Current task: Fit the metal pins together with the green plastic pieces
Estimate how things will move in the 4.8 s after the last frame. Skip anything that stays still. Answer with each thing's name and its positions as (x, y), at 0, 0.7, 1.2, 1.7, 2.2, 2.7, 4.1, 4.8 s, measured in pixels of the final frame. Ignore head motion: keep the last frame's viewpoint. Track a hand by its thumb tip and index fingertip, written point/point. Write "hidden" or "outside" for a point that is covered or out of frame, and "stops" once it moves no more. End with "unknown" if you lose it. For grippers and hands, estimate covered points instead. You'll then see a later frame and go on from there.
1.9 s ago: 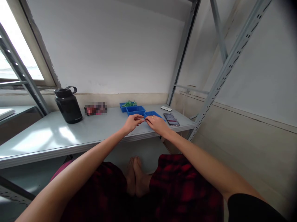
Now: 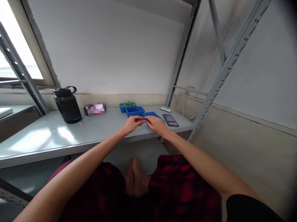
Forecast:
left hand: (146, 121)/(145, 121) (145, 118)/(143, 120) (143, 118)/(142, 119) (143, 117)/(143, 119) (145, 122)/(144, 124) (144, 120)/(144, 120) (114, 123)/(115, 124) (118, 124)/(119, 125)
right hand: (146, 121)/(143, 119) (149, 118)/(147, 119) (149, 118)/(147, 118) (143, 122)/(143, 123) (146, 122)/(144, 122) (148, 121)/(147, 121) (134, 119)/(131, 119) (131, 119)/(129, 119)

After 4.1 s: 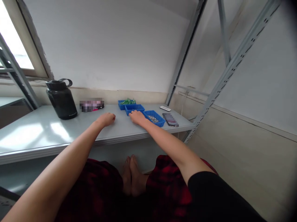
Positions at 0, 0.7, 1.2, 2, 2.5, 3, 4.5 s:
thin silver metal pin: hidden hidden (130, 114) (140, 116) (144, 118) stops
left hand: (113, 120)/(114, 122) (117, 121)/(118, 123) (130, 115)/(131, 117) (140, 117)/(139, 119) (144, 119)/(141, 122) (143, 116)/(142, 117) (143, 118)/(140, 120)
right hand: (133, 117)/(131, 117) (130, 117)/(129, 117) (131, 115)/(130, 114) (141, 117)/(141, 118) (146, 119)/(145, 121) (145, 119)/(143, 121) (146, 116)/(144, 117)

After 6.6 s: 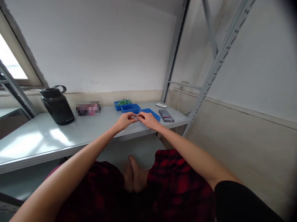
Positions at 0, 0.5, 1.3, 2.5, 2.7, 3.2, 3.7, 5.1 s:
blue tray of silver metal pins: (150, 115) (150, 115) (150, 115) (147, 116) (142, 121) (136, 136) (136, 133) (136, 133)
left hand: (138, 121)/(137, 118) (138, 116)/(135, 116) (131, 115)/(129, 117) (129, 108)/(127, 114) (129, 108)/(128, 114) (128, 125)/(124, 130) (128, 121)/(125, 127) (128, 121)/(126, 126)
right hand: (137, 117)/(137, 120) (140, 114)/(139, 117) (149, 115)/(149, 116) (149, 118)/(147, 116) (144, 121)/(140, 117) (136, 133)/(132, 131) (138, 142)/(131, 120) (140, 134)/(135, 123)

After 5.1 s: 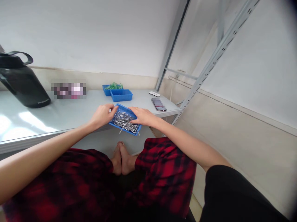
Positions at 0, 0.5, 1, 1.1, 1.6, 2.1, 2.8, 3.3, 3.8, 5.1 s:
blue tray of silver metal pins: (125, 120) (126, 122) (123, 120) (123, 120) (124, 121) (123, 120) (120, 114) (118, 110) (119, 108) (120, 108)
left hand: (118, 107)/(115, 113) (118, 109)/(114, 117) (117, 108)/(113, 115) (117, 108)/(113, 115) (117, 109)/(114, 116) (117, 108)/(113, 115) (112, 104)/(108, 113) (108, 103)/(104, 110) (109, 102)/(108, 109) (113, 103)/(111, 108)
right hand: (130, 122)/(126, 110) (131, 115)/(127, 111) (136, 134)/(122, 115) (134, 133)/(122, 115) (129, 123)/(124, 112) (136, 121)/(135, 123) (128, 113)/(130, 113) (119, 88)/(118, 89) (115, 112)/(111, 107) (123, 112)/(118, 107)

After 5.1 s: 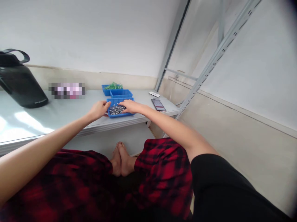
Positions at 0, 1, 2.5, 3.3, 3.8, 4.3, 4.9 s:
blue tray of silver metal pins: (120, 108) (120, 107) (130, 105) (141, 96) (148, 95) stops
blue tray of small black parts: (121, 94) (121, 94) (121, 94) (117, 96) (122, 106) (124, 108) (123, 106)
thin silver metal pin: (111, 93) (111, 93) (111, 93) (118, 96) (123, 95) (128, 93) hidden
left hand: (113, 103)/(111, 108) (112, 103)/(110, 109) (119, 100)/(115, 105) (111, 97)/(108, 96) (119, 106)/(111, 108) (119, 107)/(112, 109) (117, 105)/(108, 108)
right hand: (123, 112)/(118, 107) (121, 102)/(118, 103) (127, 113)/(124, 113) (140, 99)/(134, 95) (123, 106)/(123, 106) (129, 93)/(126, 91) (142, 92)/(140, 94)

